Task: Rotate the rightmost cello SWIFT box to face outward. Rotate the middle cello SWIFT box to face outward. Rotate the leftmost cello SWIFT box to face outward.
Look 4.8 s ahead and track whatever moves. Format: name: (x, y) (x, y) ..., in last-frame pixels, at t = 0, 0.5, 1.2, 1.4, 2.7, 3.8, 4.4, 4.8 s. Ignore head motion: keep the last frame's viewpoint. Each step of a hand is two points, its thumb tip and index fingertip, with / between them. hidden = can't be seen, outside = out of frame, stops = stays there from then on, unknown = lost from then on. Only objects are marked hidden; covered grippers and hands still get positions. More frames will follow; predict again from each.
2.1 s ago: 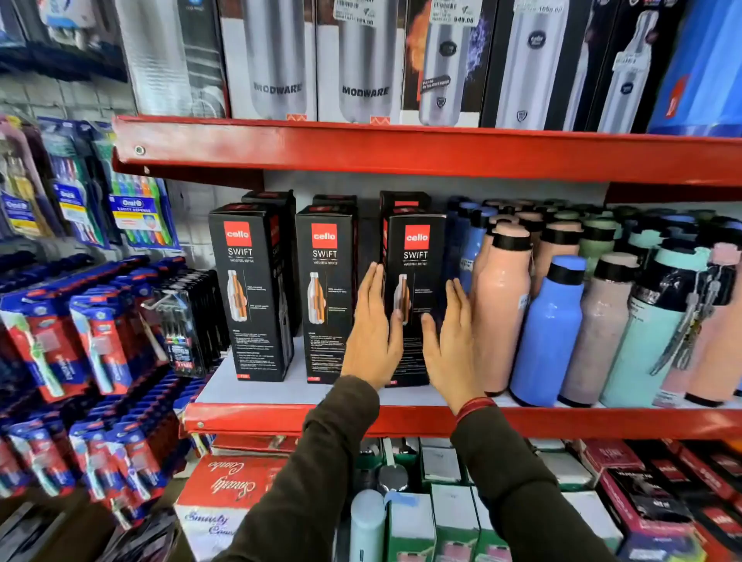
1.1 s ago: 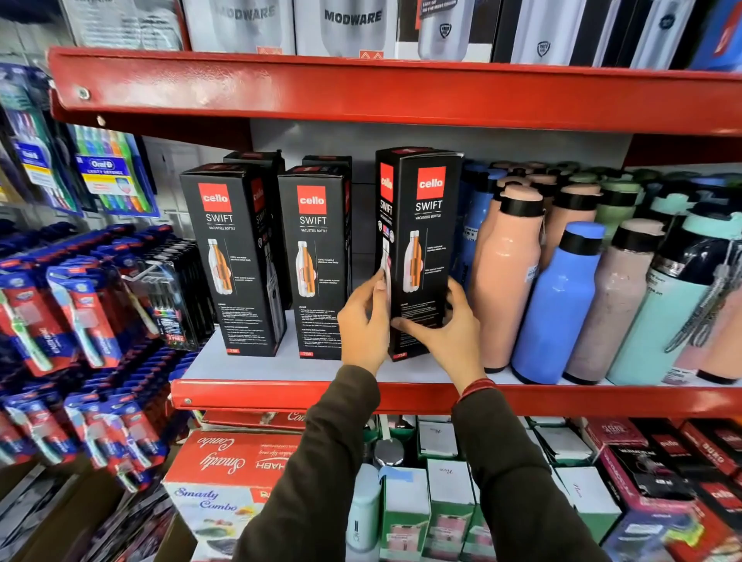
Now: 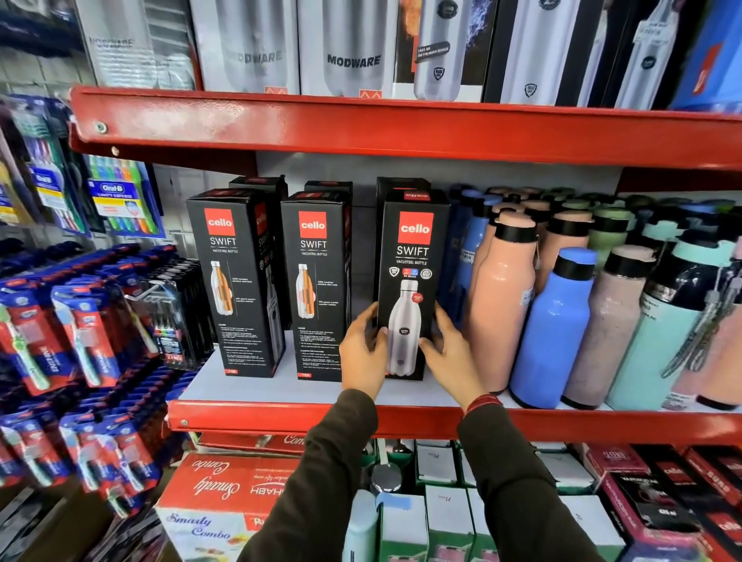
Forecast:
black cello SWIFT box: (317, 287) (317, 287) (317, 287) (317, 287) (319, 272) (322, 282) stops
left hand: (381, 332)/(375, 305) (382, 332)/(373, 309) (315, 318)/(294, 291) (301, 321)/(283, 297) (284, 317)/(289, 293) (295, 333)/(290, 300) (229, 314)/(219, 278) (218, 320)/(219, 297)
right hand: (424, 344)/(432, 298) (421, 344)/(429, 303) (363, 327)/(367, 305) (341, 327)/(349, 303) (315, 330)/(352, 279) (331, 333)/(347, 296) (283, 310)/(286, 285) (258, 337)/(267, 302)

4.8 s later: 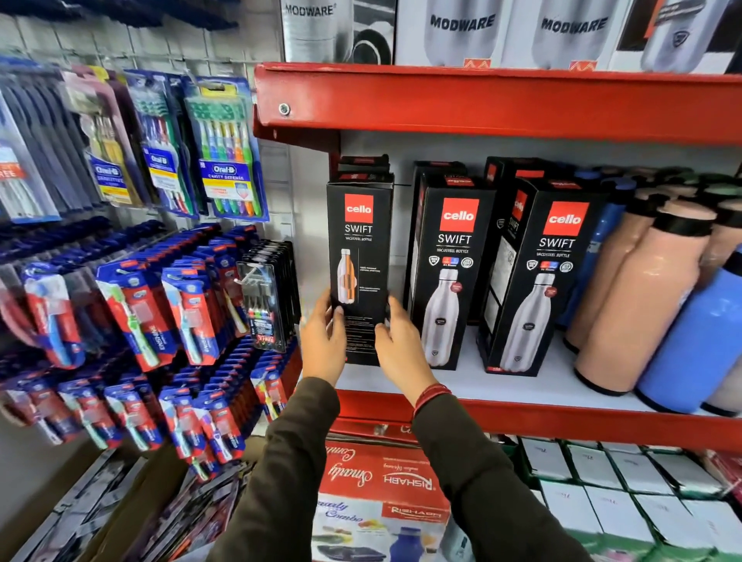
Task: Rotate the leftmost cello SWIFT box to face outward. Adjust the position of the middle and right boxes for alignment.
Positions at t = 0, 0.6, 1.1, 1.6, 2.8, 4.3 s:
black cello SWIFT box: (359, 271) (367, 260) (348, 260) (352, 265) (350, 286) (346, 290)
left hand: (340, 309)/(337, 285) (302, 286)/(332, 287) (319, 293)/(328, 280) (326, 304)/(329, 290) (327, 338)/(320, 322) (424, 314)/(414, 303)
right hand: (381, 328)/(384, 292) (334, 314)/(381, 281) (334, 319)/(381, 266) (361, 319)/(382, 275) (370, 337)/(377, 312) (473, 319)/(474, 307)

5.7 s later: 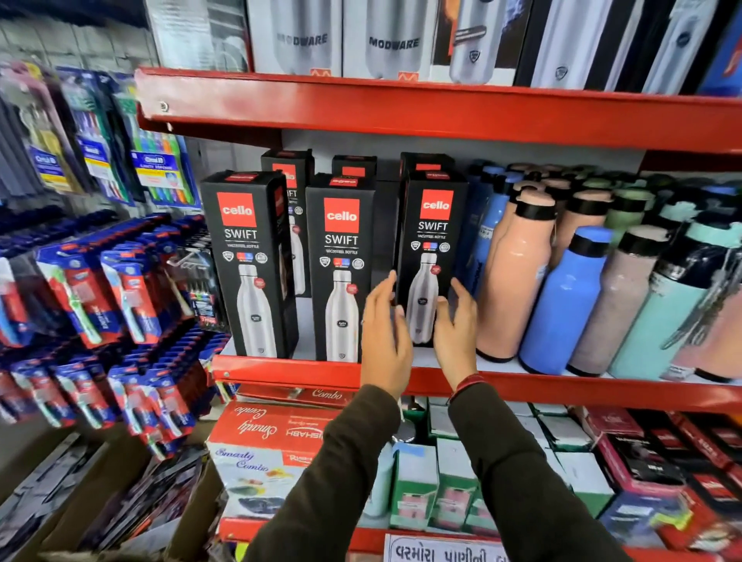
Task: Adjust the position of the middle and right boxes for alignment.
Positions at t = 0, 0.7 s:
left hand: (400, 306)/(395, 273) (401, 300)/(406, 304)

